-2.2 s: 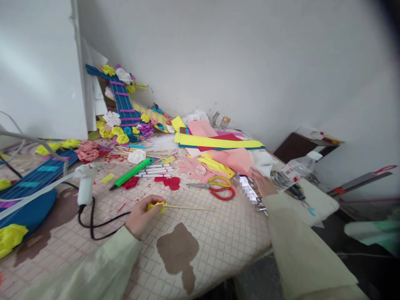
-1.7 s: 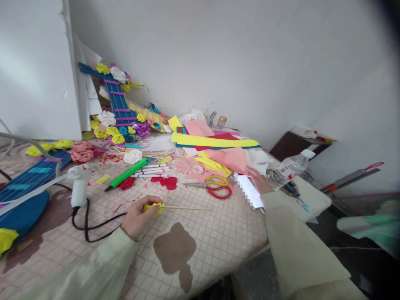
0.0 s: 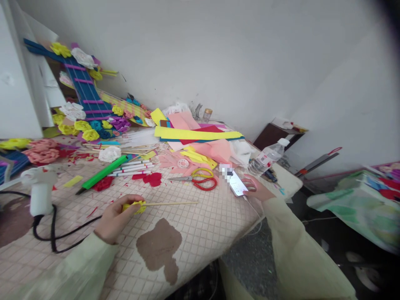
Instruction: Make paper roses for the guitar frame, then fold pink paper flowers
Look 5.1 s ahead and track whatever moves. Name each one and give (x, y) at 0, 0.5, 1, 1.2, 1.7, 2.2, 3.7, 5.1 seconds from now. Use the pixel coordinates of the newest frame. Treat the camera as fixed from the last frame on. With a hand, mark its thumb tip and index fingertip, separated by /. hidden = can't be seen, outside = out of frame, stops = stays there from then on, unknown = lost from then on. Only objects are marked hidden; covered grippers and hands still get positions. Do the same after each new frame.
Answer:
yellow paper rose: (136, 207) (136, 206) (135, 206) (136, 206) (135, 204) (130, 206) (129, 204) (126, 204)
wooden skewer: (169, 203) (169, 203) (169, 203) (169, 204) (170, 201) (150, 197) stops
left hand: (141, 204)/(141, 201) (141, 203)/(141, 200) (140, 204)/(140, 201) (140, 204)/(141, 201) (141, 201)/(141, 199) (134, 199)/(134, 199) (138, 203)/(137, 198) (134, 198)/(134, 198)
right hand: (242, 191)/(243, 176) (243, 192)/(243, 177) (245, 191)/(243, 178) (245, 188)/(241, 178) (203, 182)/(196, 174) (149, 194)/(150, 201) (149, 195)/(150, 199) (150, 195)/(147, 197)

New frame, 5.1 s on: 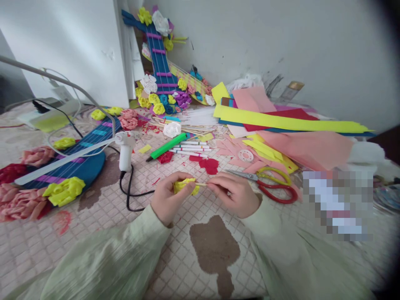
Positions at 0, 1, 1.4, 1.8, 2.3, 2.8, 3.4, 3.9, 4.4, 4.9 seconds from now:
yellow paper rose: (186, 186) (187, 187) (189, 191) (191, 193) (195, 192) (204, 198) (201, 195) stops
wooden skewer: (211, 185) (213, 187) (216, 189) (224, 190) (235, 175) (219, 179) (219, 179) (210, 184) (212, 184) (213, 186)
left hand: (195, 183)/(193, 182) (197, 186)/(195, 184) (198, 186)/(197, 187) (202, 191)/(201, 191) (210, 199)/(207, 184) (216, 208)/(208, 186) (210, 202)/(204, 191) (208, 196)/(201, 192) (208, 199)/(202, 195) (209, 200)/(203, 195)
right hand: (211, 185)/(207, 186) (210, 188)/(206, 190) (213, 187)/(212, 193) (218, 188)/(218, 196) (225, 182)/(224, 181) (210, 191)/(211, 194) (212, 190)/(218, 196) (208, 190)/(212, 198) stops

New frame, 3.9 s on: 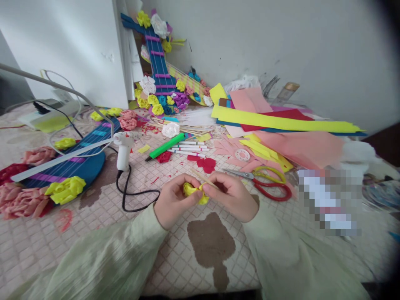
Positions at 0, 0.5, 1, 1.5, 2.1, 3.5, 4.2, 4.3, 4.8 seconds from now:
yellow paper rose: (194, 193) (196, 193) (196, 193) (196, 188) (198, 191) (198, 195) (200, 201) (201, 201) (193, 194)
wooden skewer: (206, 182) (208, 182) (209, 184) (217, 175) (208, 184) (207, 187) (208, 191) (207, 190) (207, 187)
left hand: (204, 193)/(198, 189) (204, 196)/(199, 192) (205, 197)/(199, 193) (198, 184)/(197, 183) (201, 187)/(203, 185) (201, 189)/(201, 189) (199, 193)/(201, 190) (201, 194)/(202, 188) (204, 198)/(198, 190)
right hand: (204, 187)/(208, 195) (203, 186)/(206, 191) (204, 186)/(208, 192) (218, 177)/(213, 184) (212, 186)/(208, 187) (210, 188)/(202, 185) (206, 190)/(202, 193) (206, 189)/(202, 193) (206, 188)/(203, 190)

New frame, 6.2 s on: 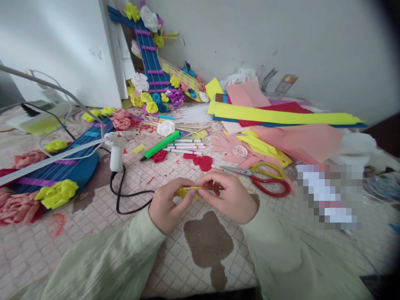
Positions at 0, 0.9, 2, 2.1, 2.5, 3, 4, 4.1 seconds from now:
yellow paper rose: (188, 193) (189, 193) (200, 185) (203, 181) (204, 179) (203, 180) (200, 178) (201, 178)
wooden skewer: (205, 188) (203, 185) (218, 180) (221, 175) (222, 173) (222, 174) (221, 178) (222, 178)
white hot glue gun: (116, 150) (116, 150) (116, 150) (116, 150) (110, 153) (133, 188) (190, 232) (190, 232)
left hand: (194, 192)/(196, 190) (195, 191)/(196, 189) (179, 197)/(174, 208) (155, 207)/(149, 224) (121, 156)/(115, 154) (145, 191)/(148, 181) (172, 224)/(179, 219) (172, 224)/(179, 220)
right hand: (202, 191)/(200, 189) (203, 186)/(197, 191) (213, 179)/(208, 182) (215, 176)/(210, 179) (216, 174)/(211, 176) (216, 175)/(210, 178) (217, 178)/(212, 186) (217, 178)/(212, 187)

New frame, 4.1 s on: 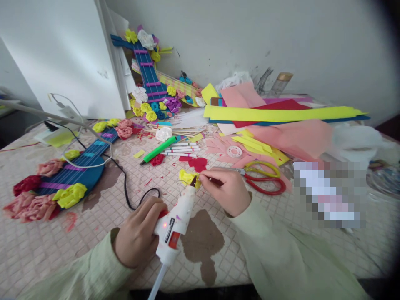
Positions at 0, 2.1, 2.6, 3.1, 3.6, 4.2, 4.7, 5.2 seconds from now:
yellow paper rose: (188, 178) (192, 179) (191, 180) (191, 181) (188, 184) (184, 184) stops
white hot glue gun: (175, 225) (114, 153) (116, 151) (115, 157) stops
left hand: (162, 219)/(168, 216) (128, 156)/(120, 157) (126, 158)/(116, 157) (111, 180)/(104, 181) (199, 190)/(196, 180) (195, 187)/(190, 183) stops
right hand: (203, 177)/(199, 185) (204, 175)/(200, 180) (204, 176)/(200, 182) (204, 177)/(200, 182) (200, 180)/(195, 184) (198, 181)/(193, 184) stops

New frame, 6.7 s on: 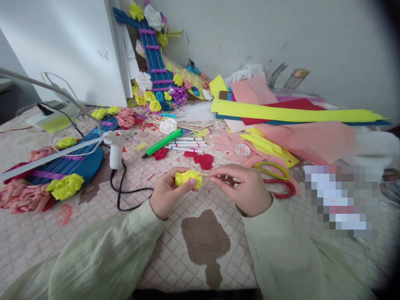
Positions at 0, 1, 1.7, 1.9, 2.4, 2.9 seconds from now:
yellow paper rose: (188, 179) (186, 178) (179, 169) (188, 177) (194, 174) (198, 175)
left hand: (196, 181)/(191, 174) (194, 180)/(190, 174) (183, 170)/(181, 165) (194, 184)/(190, 171) (183, 174)/(185, 173) (184, 177)/(190, 177)
right hand: (213, 178)/(211, 179) (211, 180)/(208, 180) (213, 174)/(208, 173) (200, 184)/(198, 174) (203, 175)/(204, 173) (205, 176)/(205, 170)

